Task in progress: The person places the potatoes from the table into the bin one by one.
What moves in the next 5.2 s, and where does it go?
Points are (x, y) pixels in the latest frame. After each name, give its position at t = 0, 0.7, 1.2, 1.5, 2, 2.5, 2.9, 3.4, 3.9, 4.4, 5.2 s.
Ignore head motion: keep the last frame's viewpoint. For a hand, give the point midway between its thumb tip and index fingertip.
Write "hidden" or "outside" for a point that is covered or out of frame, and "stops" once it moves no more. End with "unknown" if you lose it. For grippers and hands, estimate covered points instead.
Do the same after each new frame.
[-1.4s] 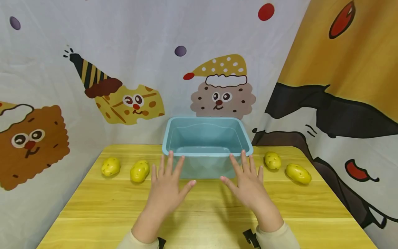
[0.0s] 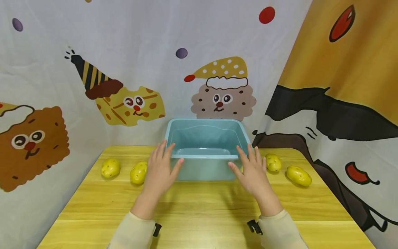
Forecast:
left hand: (179, 152) (179, 147) (178, 144) unknown
right hand: (234, 156) (237, 148) unknown

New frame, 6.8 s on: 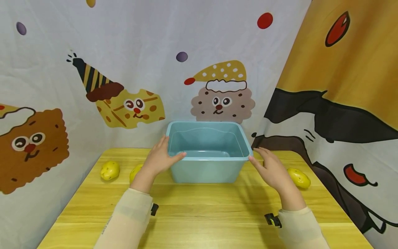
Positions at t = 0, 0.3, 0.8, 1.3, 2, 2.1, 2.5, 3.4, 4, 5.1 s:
right hand: (254, 153) (258, 156) (265, 159) (275, 160) (292, 162) (293, 162) (297, 165) (303, 169) (302, 169) (299, 172)

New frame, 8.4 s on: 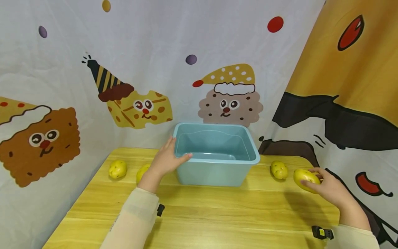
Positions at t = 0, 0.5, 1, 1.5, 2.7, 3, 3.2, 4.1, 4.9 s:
oblong yellow potato: (307, 180) (304, 174) (301, 169) (298, 164) (282, 147) (276, 142) (271, 140) (256, 136) (249, 135)
right hand: (309, 176) (305, 172) (301, 166) (297, 161) (282, 144) (276, 139) (271, 137) (255, 133) (247, 133)

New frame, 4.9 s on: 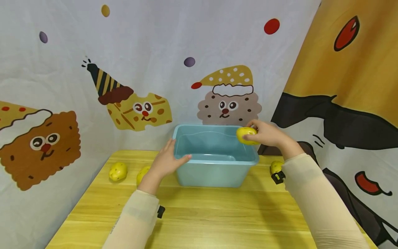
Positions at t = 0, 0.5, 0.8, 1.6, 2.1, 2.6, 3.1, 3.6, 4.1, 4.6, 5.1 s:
oblong yellow potato: (248, 136) (244, 136) (243, 137) (240, 140) (240, 142) (238, 143) (230, 159) hidden hidden hidden hidden
right hand: (246, 133) (242, 134) (241, 135) (236, 138) (235, 140) (233, 141) (233, 143) (232, 144) (232, 145) (233, 145) (235, 145)

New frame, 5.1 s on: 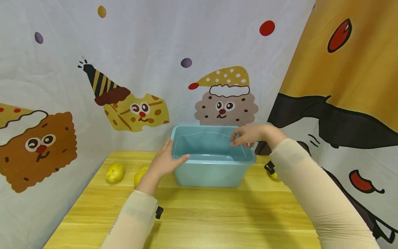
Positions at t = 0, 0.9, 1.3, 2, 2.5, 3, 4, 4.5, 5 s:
right hand: (232, 145) (240, 147) (245, 150) (254, 156) (260, 159) (266, 162) (276, 167) stops

